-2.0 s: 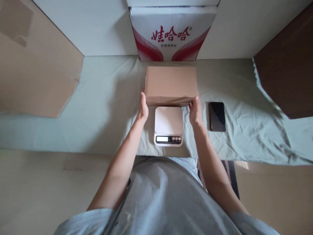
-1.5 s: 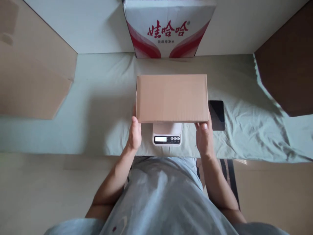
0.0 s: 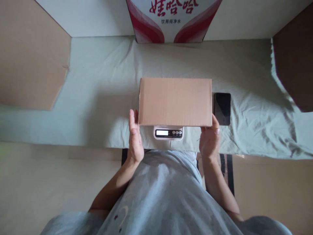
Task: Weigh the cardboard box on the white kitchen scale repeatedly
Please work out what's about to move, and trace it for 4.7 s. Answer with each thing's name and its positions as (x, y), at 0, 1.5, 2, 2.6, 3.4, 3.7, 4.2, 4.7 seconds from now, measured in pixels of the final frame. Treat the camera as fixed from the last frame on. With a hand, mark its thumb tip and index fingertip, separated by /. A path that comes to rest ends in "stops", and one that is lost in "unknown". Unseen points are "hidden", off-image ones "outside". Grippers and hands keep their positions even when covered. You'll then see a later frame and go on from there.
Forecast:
small brown cardboard box: (176, 102) (174, 74) (182, 65) (176, 103) (175, 104) (175, 104) (177, 102) (176, 63)
left hand: (133, 129)/(133, 110) (137, 90)/(136, 81) (133, 88)/(142, 76) (138, 125)/(139, 110) (126, 116)/(136, 109) (131, 115)/(136, 108) (140, 128)/(143, 112) (141, 85)/(142, 72)
right hand: (217, 129)/(210, 113) (208, 93)/(203, 83) unknown

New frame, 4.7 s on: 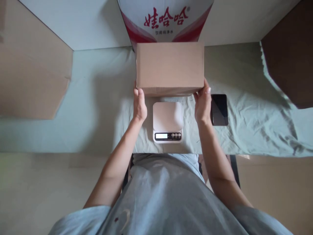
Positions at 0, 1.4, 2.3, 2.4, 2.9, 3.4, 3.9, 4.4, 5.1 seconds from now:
small brown cardboard box: (170, 69) (169, 75) (172, 106) (173, 106) (173, 105) (173, 99) (171, 73) (169, 78) (169, 78)
right hand: (211, 88)/(201, 76) (205, 86)/(196, 74) (214, 133)/(206, 112) (216, 131)/(208, 112) (209, 124)/(202, 112) (218, 130)/(206, 109) (207, 89)/(199, 77) (205, 97)/(199, 88) (201, 94)/(197, 84)

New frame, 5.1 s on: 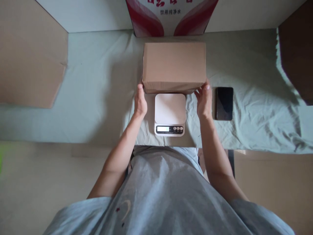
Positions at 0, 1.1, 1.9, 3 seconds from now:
small brown cardboard box: (175, 67) (177, 95) (177, 96) (180, 53)
left hand: (138, 86)/(143, 78) (133, 128)/(140, 111) (132, 120)/(137, 110) (136, 78)/(144, 70)
right hand: (208, 86)/(203, 75) (215, 131)/(208, 111) (213, 120)/(202, 110) (222, 78)/(213, 63)

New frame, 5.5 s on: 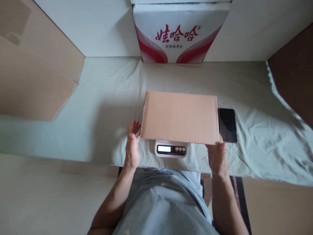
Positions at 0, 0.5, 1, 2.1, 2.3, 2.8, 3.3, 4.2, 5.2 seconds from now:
small brown cardboard box: (180, 117) (180, 117) (188, 98) (178, 90) (178, 90) (182, 85) (179, 113) (178, 116) (184, 84)
left hand: (132, 135)/(134, 122) (131, 135)/(138, 125) (134, 126)/(141, 109) (137, 105)/(142, 99) (137, 105)/(143, 101) (143, 102)/(149, 93) (138, 134)/(138, 120) (136, 129)/(137, 122) (148, 103)/(147, 93)
right hand: (227, 143)/(211, 126) (226, 143)/(207, 128) (244, 141)/(222, 115) (219, 109)/(205, 101) (218, 110)/(205, 102) (220, 107)/(208, 96) (223, 140)/(211, 125) (219, 137)/(206, 128) (227, 110)/(217, 95)

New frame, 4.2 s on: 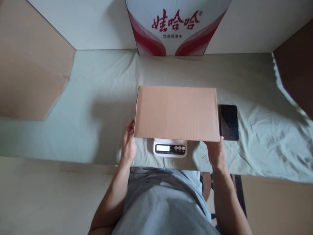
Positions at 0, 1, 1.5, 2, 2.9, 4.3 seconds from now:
small brown cardboard box: (177, 114) (184, 79) (178, 84) (178, 85) (192, 74) (179, 116)
left hand: (133, 128)/(134, 120) (144, 101)/(143, 90) (145, 98)/(146, 91) (148, 112)/(148, 105) unknown
right hand: (221, 136)/(207, 126) (232, 108)/(220, 91) (218, 103)/(207, 92) (215, 113)/(202, 105) (254, 100)/(226, 85) (228, 136)/(216, 124)

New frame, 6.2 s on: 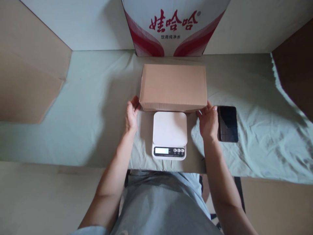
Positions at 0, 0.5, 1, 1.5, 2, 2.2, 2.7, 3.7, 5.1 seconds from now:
small brown cardboard box: (174, 87) (182, 76) (177, 113) (176, 117) (176, 117) (176, 117) (183, 96) (177, 87) (180, 111)
right hand: (218, 106)/(205, 99) (233, 98)/(218, 83) (231, 140)/(214, 121) (234, 141)/(215, 124) (220, 137)/(207, 125) (227, 143)/(218, 128) (239, 141)/(231, 114) (221, 106)/(208, 98) (231, 144)/(217, 124)

